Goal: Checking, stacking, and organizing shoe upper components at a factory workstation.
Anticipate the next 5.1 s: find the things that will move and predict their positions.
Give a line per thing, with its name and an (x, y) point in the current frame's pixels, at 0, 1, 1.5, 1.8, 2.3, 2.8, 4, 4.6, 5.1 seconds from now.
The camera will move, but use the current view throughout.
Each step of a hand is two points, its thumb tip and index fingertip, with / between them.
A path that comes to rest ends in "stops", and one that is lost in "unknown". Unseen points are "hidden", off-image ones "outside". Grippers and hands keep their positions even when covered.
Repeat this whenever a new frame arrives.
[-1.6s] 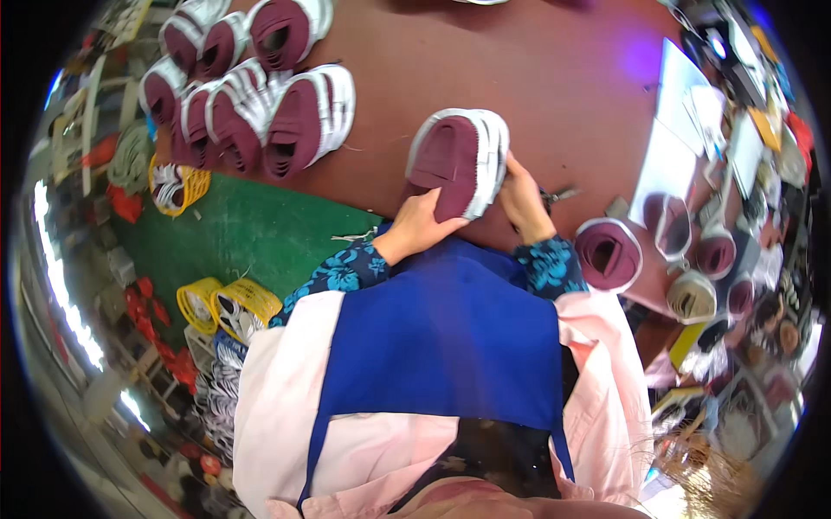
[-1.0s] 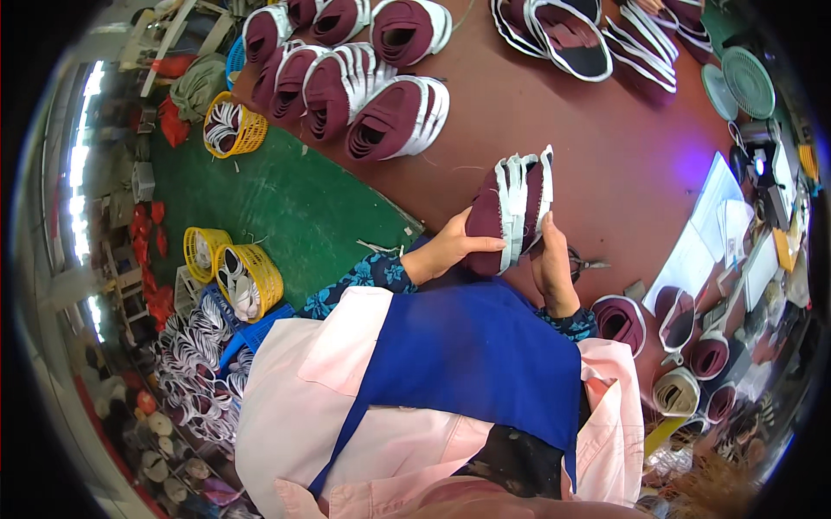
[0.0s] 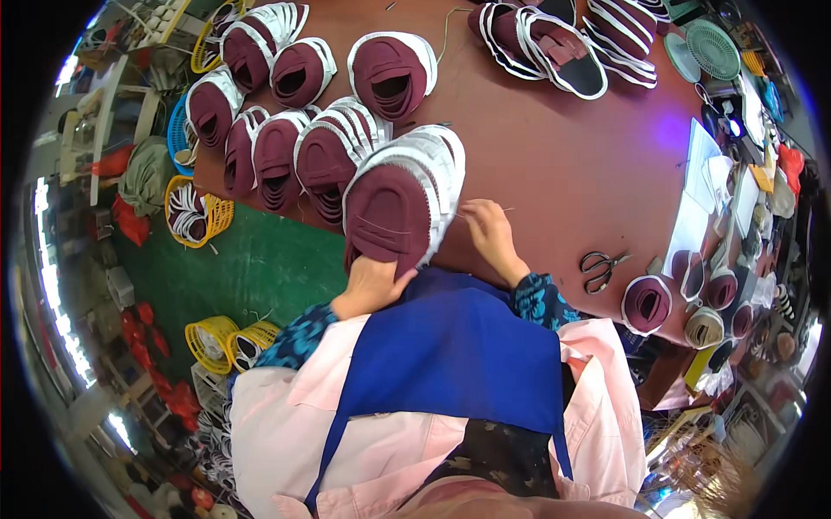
stack of maroon shoe uppers with white edging: (403, 201) (501, 209) (496, 225) (485, 229) (466, 223) stops
stack of maroon shoe uppers with white edging: (419, 187) (433, 204) hidden hidden hidden hidden hidden hidden hidden
small stack of maroon shoe uppers: (392, 74) (392, 74) (392, 74) (392, 74) (391, 69) (447, 110) (308, 68) (334, 44) (301, 40)
left hand: (414, 275)/(406, 250) (425, 189)/(442, 200) (429, 190)/(444, 204) (418, 188)/(431, 200) (412, 115)/(398, 90) (388, 101)/(404, 105) (327, 93)/(315, 87) (326, 67)/(322, 51) (310, 89)/(305, 69)
right hand: (474, 223)/(469, 210) (505, 215)/(512, 188) (449, 248)/(464, 228) (433, 253)/(444, 227) (458, 266)/(458, 245) (505, 161)/(503, 154) (417, 146)/(434, 140) (364, 104)/(364, 78) (436, 166)/(435, 153)

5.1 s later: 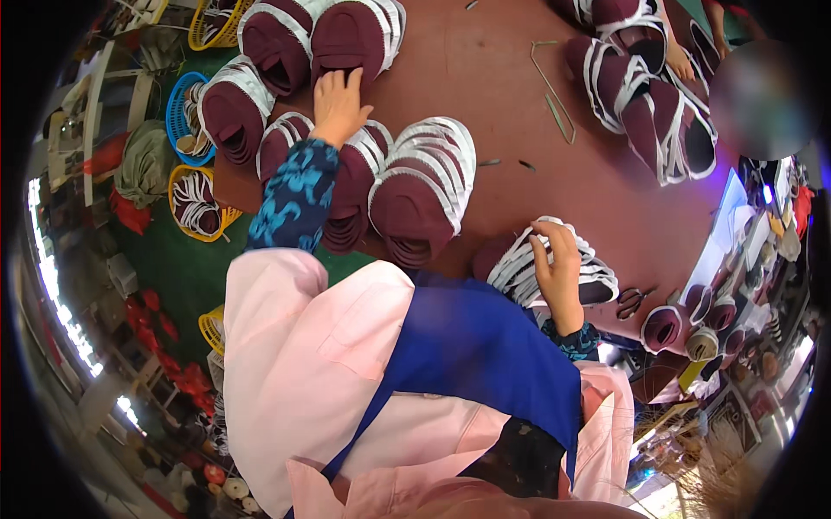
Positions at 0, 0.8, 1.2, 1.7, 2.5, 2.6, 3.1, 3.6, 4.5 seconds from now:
stack of maroon shoe uppers with white edging: (545, 266) (550, 261) (534, 229) (590, 284) (654, 279) (659, 288) (653, 284) stops
small stack of maroon shoe uppers: (357, 36) (360, 53) stops
thick stack of maroon shoe uppers: (422, 189) (418, 178) (415, 176) (420, 167) (533, 261) (526, 268) (470, 273) (459, 267) (448, 264)
left hand: (367, 99)/(362, 75) (423, 236)/(419, 215) (422, 233)/(417, 210) (417, 217)/(411, 202) (449, 250)/(481, 241) (445, 247)/(479, 244) (398, 253)/(428, 243) (399, 221)/(420, 225) (389, 223)/(409, 223)
right hand: (538, 239)/(539, 226) (500, 288)/(520, 259) (472, 237)/(507, 235) (551, 296)/(563, 282) (639, 284)/(651, 290) (626, 288)/(638, 288) (518, 270)/(527, 260) (515, 285)/(514, 284) (525, 274)/(536, 277)

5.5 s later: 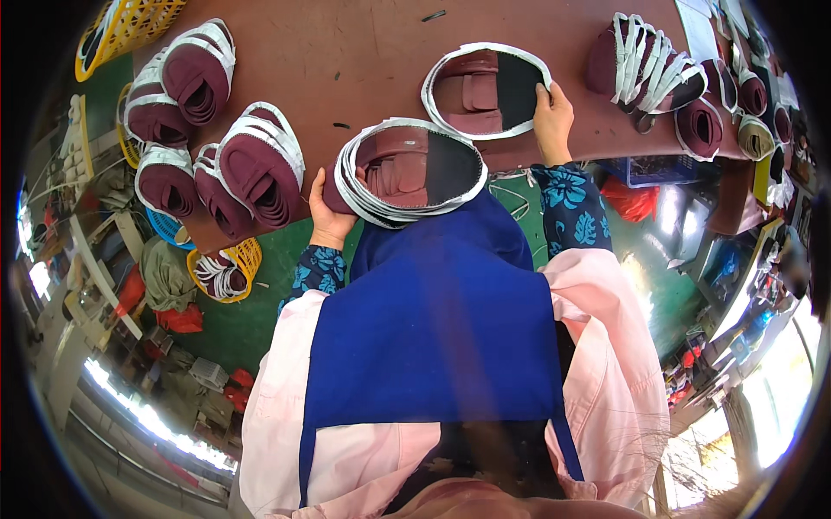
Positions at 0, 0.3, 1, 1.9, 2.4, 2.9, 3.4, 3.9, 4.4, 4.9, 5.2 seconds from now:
left hand: (320, 171)/(350, 163) (324, 173)/(346, 165) (321, 170)/(348, 171) (323, 166)/(346, 163) (328, 164)/(351, 167) (332, 166)/(359, 165) (327, 167)/(355, 168) (329, 168)/(356, 174) stops
right hand: (543, 89)/(547, 85) (505, 140)/(518, 140) (580, 110)/(583, 110) (491, 157)/(500, 160) (563, 99)/(570, 101) (461, 170)/(472, 163) (573, 105)/(580, 114) (467, 168)/(475, 165) (440, 187)/(444, 176) (565, 112)/(565, 117) (497, 159)/(503, 169)

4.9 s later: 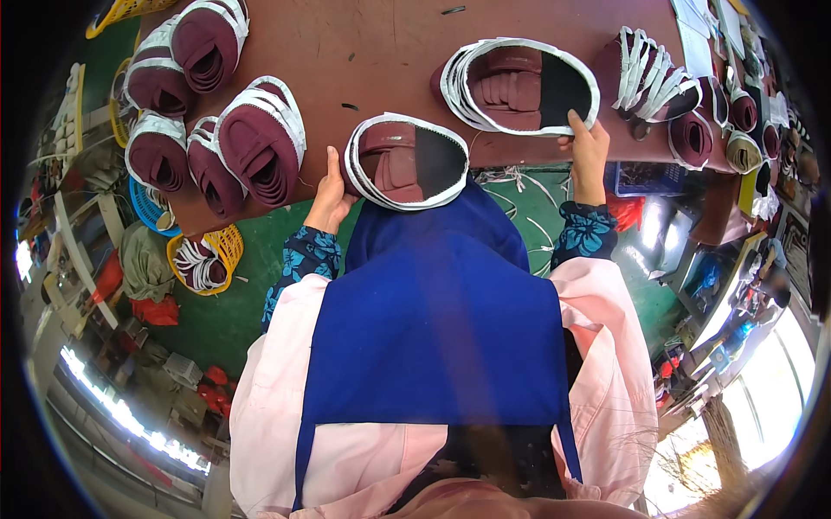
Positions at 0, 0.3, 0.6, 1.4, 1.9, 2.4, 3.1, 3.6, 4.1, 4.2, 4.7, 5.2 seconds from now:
thick stack of maroon shoe uppers: (406, 161) (406, 163) (399, 165) (406, 168) (406, 165) (409, 166) (553, 100) (491, 81) (382, 80) (406, 75) (507, 60) (507, 60)
single maroon shoe upper: (713, 100) (713, 100) (713, 100) (713, 100) (713, 100) (713, 100) (713, 100) (713, 100) (709, 95) (707, 69) (673, 44) (644, 34)
left hand: (328, 146)/(357, 164) (329, 154)/(355, 161) (329, 165)/(347, 167) (329, 164)/(348, 164) (321, 166)/(337, 167) (327, 157)/(356, 158) (468, 75)/(468, 72) (444, 82)/(436, 43) (355, 112)/(325, 97) (368, 99)/(338, 82) (652, 3)/outside outside
right hand: (573, 112)/(572, 117) (504, 152)/(507, 164) (450, 165)/(466, 157) (464, 171)/(471, 175) (462, 174)/(467, 162) (452, 173)/(453, 156) (593, 116)/(599, 97) (637, 71)/(628, 72) (686, 62)/(692, 69) (703, 62)/(703, 64) (702, 85)/(680, 55) (679, 61)/(657, 47)

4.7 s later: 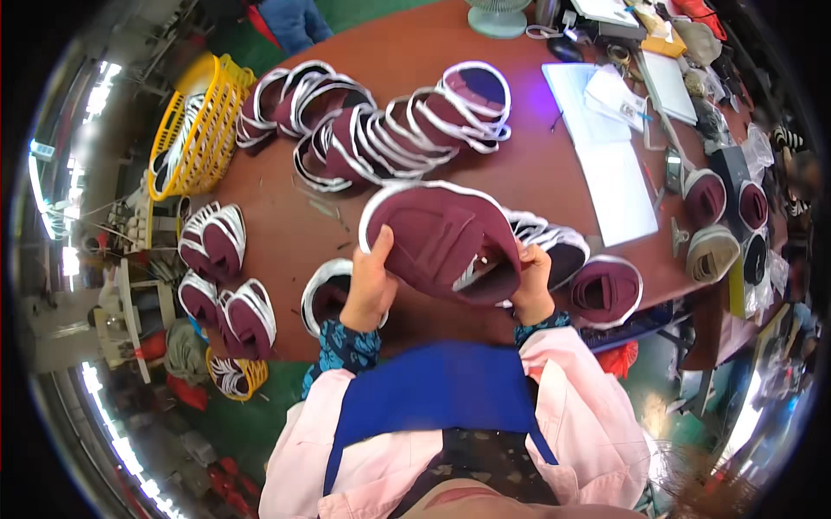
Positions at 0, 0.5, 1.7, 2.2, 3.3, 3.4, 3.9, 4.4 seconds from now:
single maroon shoe upper: (441, 243) (386, 263) (353, 207) (342, 178) (350, 181) (349, 188) (366, 191) (386, 192)
single maroon shoe upper: (474, 93) (474, 93) (466, 94) (522, 110) (504, 145) (500, 146) (460, 182) (429, 193)
left hand: (385, 228)/(402, 214) (349, 236)/(361, 223) (357, 239)/(352, 223) (380, 224)/(370, 216) (386, 232)/(373, 225) (388, 239)/(376, 229) (397, 248)/(383, 238) (394, 226)/(369, 203)
right hand: (527, 251)/(492, 231) (446, 260)/(429, 255) (460, 98)/(462, 98) (552, 104)/(540, 101) (577, 146)/(551, 170) (578, 147)/(545, 165) (456, 176)/(456, 157) (424, 207)/(415, 190)

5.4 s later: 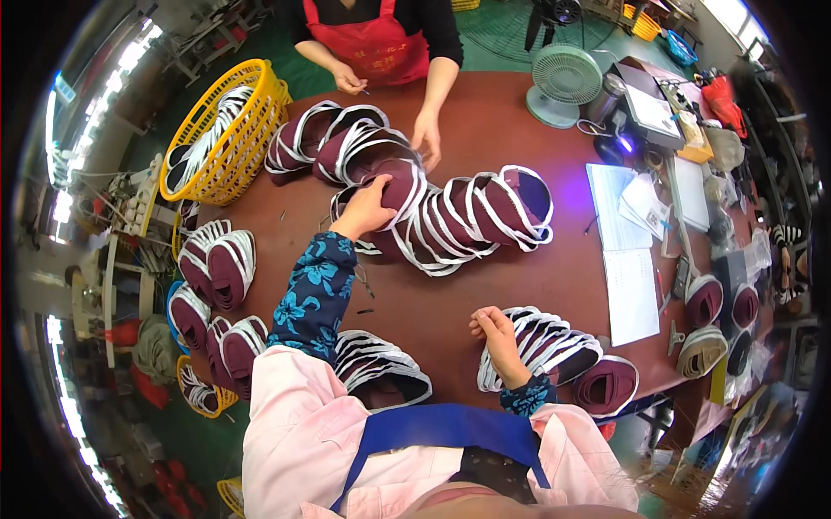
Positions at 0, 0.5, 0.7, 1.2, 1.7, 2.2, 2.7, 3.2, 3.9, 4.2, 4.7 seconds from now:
thick stack of maroon shoe uppers: (380, 371) (380, 371) (380, 371) (380, 371) (378, 367) (383, 359) (380, 358) (373, 366) (375, 382) (368, 383) (368, 383)
single maroon shoe upper: (393, 191) (367, 131) (387, 113) hidden hidden hidden hidden hidden hidden hidden hidden
single maroon shoe upper: (413, 197) (377, 147) (399, 126) hidden hidden hidden hidden hidden hidden hidden hidden
small nested bundle of maroon shoe uppers: (606, 385) (606, 385) (606, 385) (606, 385) (606, 385) (606, 385) (606, 385) (606, 385) (603, 374) (589, 407) (511, 447)
left hand: (395, 211)/(391, 173) (367, 129)/(353, 105) (383, 140)/(371, 107) (318, 340)/(308, 333) (323, 379)/(314, 366) (277, 384)/(264, 371) (308, 385)/(293, 364) (339, 370)/(316, 340) (389, 385)/(365, 358) (485, 421)/(492, 393) (483, 434)/(496, 411)

